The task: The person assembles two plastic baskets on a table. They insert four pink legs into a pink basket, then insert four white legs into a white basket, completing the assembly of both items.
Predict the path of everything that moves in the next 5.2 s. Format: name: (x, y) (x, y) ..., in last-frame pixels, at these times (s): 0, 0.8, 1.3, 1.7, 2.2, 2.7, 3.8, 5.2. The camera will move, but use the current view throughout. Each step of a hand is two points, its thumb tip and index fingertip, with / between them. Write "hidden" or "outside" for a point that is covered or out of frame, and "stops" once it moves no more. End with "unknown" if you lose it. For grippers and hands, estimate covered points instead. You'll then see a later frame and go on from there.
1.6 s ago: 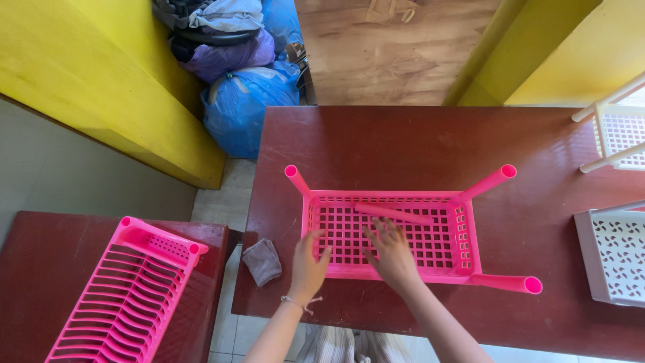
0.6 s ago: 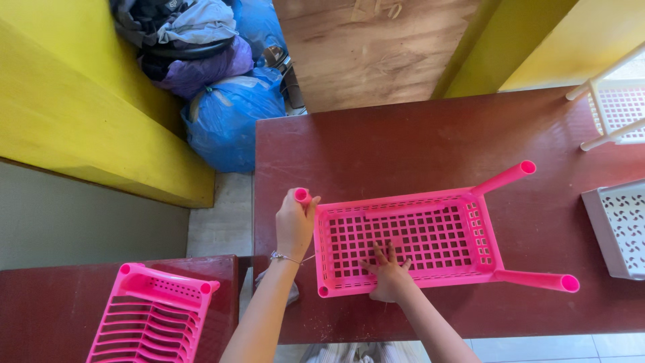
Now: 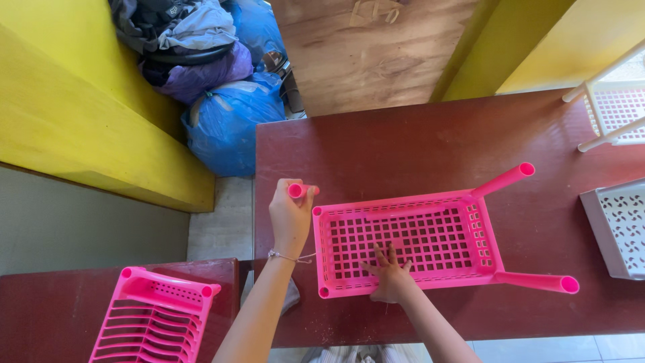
pink tube leg: (304, 191) (389, 243) (405, 261) stops
pink tube leg: (537, 281) (537, 281) (531, 273) (525, 270) (522, 272) (524, 270) (512, 248) (403, 221)
pink tube leg: (503, 180) (503, 180) (503, 180) (503, 180) (503, 180) (503, 180) (503, 180) (517, 180)
left hand: (312, 189)/(300, 187) (375, 259)/(339, 233) (403, 286)/(395, 274) (401, 283)/(392, 275) (400, 287)/(393, 274) (401, 286)/(392, 274) (398, 289)/(394, 271) (434, 295)/(423, 277)
right hand: (374, 300)/(359, 261) (464, 268)/(462, 256) (487, 273)/(496, 262) (498, 278)/(497, 275) (494, 277)/(495, 276) (491, 280)/(490, 278) (461, 258)/(460, 258) (476, 194)/(472, 173)

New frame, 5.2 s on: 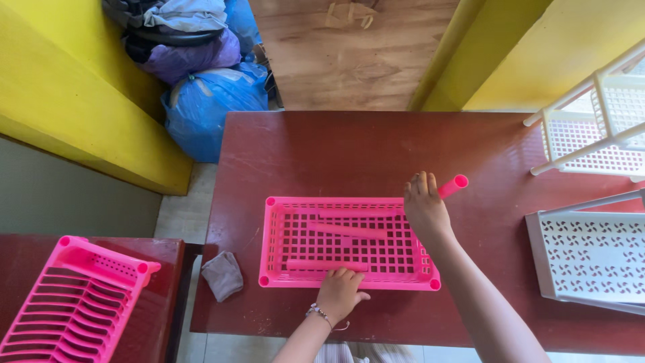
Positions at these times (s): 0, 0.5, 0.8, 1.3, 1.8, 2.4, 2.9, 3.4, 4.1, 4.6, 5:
pink tube leg: (328, 265) (328, 265) (328, 265) (328, 265) (328, 265) (328, 265) (328, 265) (328, 265) (328, 265) (328, 265) (318, 247)
pink tube leg: (443, 192) (440, 195) (438, 195) (438, 198) (439, 194) (441, 189) (443, 191) (441, 192) (439, 190) (439, 189) (370, 225)
left hand: (367, 297)/(360, 278) (368, 295)/(353, 282) (367, 293)/(353, 281) (367, 293)/(351, 280) (367, 294)/(352, 280) (372, 293)/(355, 276) (371, 293)/(354, 278) (371, 293)/(357, 274) (373, 293)/(358, 274) (374, 293)/(359, 273) (358, 276)/(341, 255)
right hand: (413, 202)/(412, 182) (426, 219)/(425, 200) (424, 211)/(427, 200) (421, 215)/(426, 205) (425, 208)/(428, 205) (436, 183)/(454, 180) (441, 192)/(445, 177) (444, 192)/(444, 181) (437, 187)/(446, 181) (434, 179)/(454, 176) (402, 210)/(400, 211)

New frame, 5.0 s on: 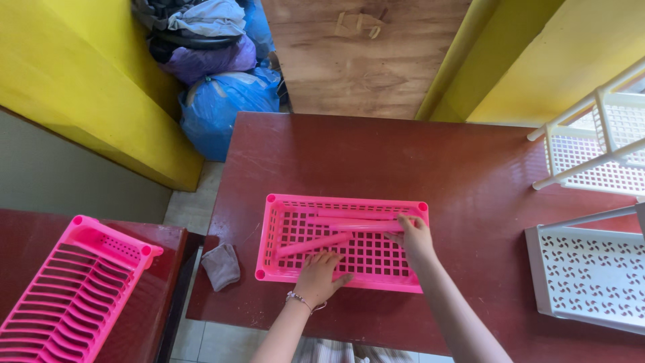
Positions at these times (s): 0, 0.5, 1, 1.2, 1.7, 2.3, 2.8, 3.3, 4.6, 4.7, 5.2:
pink lattice basket: (345, 242) (345, 235) (345, 235) (345, 235) (345, 235) (345, 235) (345, 235) (345, 235) (290, 218) (258, 218) (87, 290)
pink tube leg: (314, 244) (313, 237) (316, 259) (316, 259) (316, 259) hidden hidden hidden hidden hidden hidden
pink tube leg: (369, 228) (335, 229) (330, 248) (330, 248) (330, 248) hidden hidden hidden hidden hidden hidden
pink slatted dish rack: (68, 297) (68, 297) (68, 297) (95, 300) (97, 293) (267, 216) (348, 235) (348, 239) (286, 213) (253, 213) (78, 286)
left hand: (353, 277)/(339, 255) (316, 259)/(303, 235) (87, 282)/(31, 287) (29, 355)/outside (15, 358)/outside (180, 251)/(166, 218) (264, 239)/(263, 221) (266, 239)/(260, 221) (207, 264)/(204, 247) (177, 276)/(174, 260) outside
right hand: (401, 215)/(400, 216) (368, 233)/(371, 214) (211, 233)/(213, 212) (171, 242)/(174, 219) (182, 234)/(190, 218) (367, 221)/(373, 219) (437, 268)/(446, 261) (429, 272)/(440, 252) (381, 214)/(382, 202) (351, 207)/(354, 195) (176, 229)/(179, 217)

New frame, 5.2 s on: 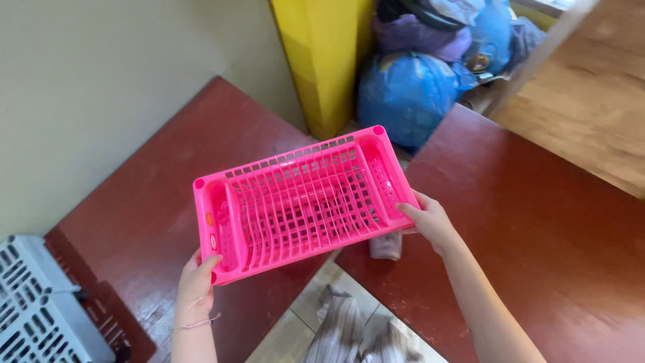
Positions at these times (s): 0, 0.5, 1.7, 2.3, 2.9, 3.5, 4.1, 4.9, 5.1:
pink lattice basket: (306, 210) (227, 202) (151, 199) (113, 196) (101, 195) (97, 204) (97, 204) hidden hidden
pink slatted dish rack: (305, 204) (219, 196) (145, 193) (104, 191) (93, 189) (89, 195) (89, 195) hidden hidden
left hand: (218, 257)/(216, 243) (176, 267)/(149, 259) (188, 238)/(175, 227) (166, 249)/(146, 228) (145, 235)/(127, 219) (288, 200)/(282, 175) (489, 281)/(499, 250) outside outside
right hand: (399, 204)/(397, 191) (310, 182)/(318, 153) (263, 221)/(243, 186) (241, 202)/(211, 175) (227, 197)/(203, 165) (308, 208)/(316, 206) (512, 274)/(507, 272) outside outside

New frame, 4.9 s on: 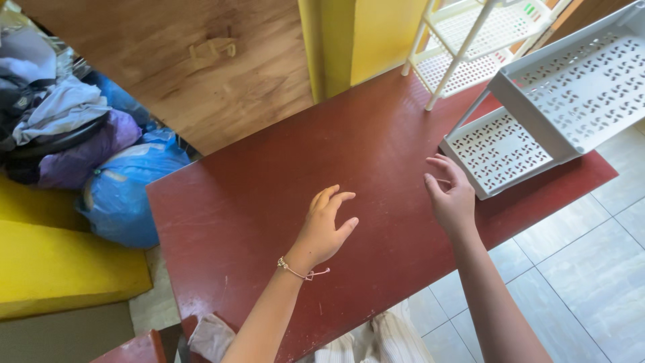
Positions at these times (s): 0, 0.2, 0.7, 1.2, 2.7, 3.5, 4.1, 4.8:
grey-white two-tier rack with pinwheel holes: (559, 106) (559, 106) (627, 75) (597, 96) (256, 234) (261, 231) (244, 227) (252, 227)
left hand: (356, 222)/(352, 197) (397, 207)/(394, 182) (493, 185)/(482, 169) (502, 160)/(478, 144) (164, 294)/(167, 272) (145, 306)/(119, 285) (161, 336)/(181, 298) (174, 333)/(203, 308)
right hand: (428, 177)/(430, 160) (479, 157)/(484, 140) (541, 142)/(558, 117) (501, 155)/(505, 155) (351, 187)/(326, 146) (331, 186)/(327, 145) (210, 319)/(201, 277) (216, 313)/(222, 292)

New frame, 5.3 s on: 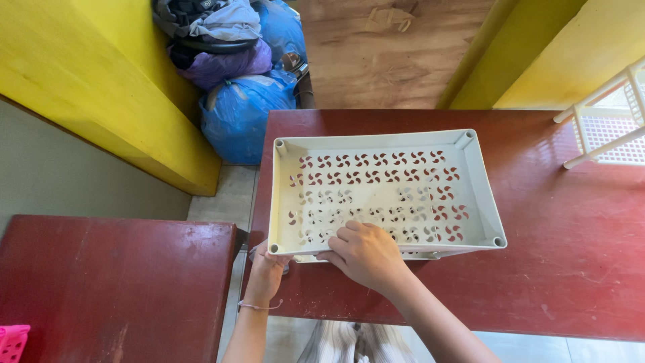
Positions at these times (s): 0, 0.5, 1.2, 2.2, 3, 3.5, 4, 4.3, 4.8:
grey-white two-tier rack with pinwheel holes: (383, 197) (384, 193) (388, 192) (383, 196) (404, 204) (396, 197) (389, 195) (396, 193) (393, 206)
left hand: (268, 251)/(291, 245) (267, 247)/(281, 258) (275, 249)/(294, 250) (325, 245)/(312, 222) (514, 260)/(499, 262) (511, 252)/(500, 256) (512, 252)/(499, 252) (516, 247)/(510, 242) (510, 281)/(501, 271)
right hand: (323, 255)/(342, 252) (322, 252)/(344, 249) (325, 251)/(347, 246) (360, 252)/(375, 241) (503, 228)/(481, 231) (504, 246)/(479, 248) (501, 251)/(470, 255) (514, 249)/(473, 247) (494, 228)/(498, 170)

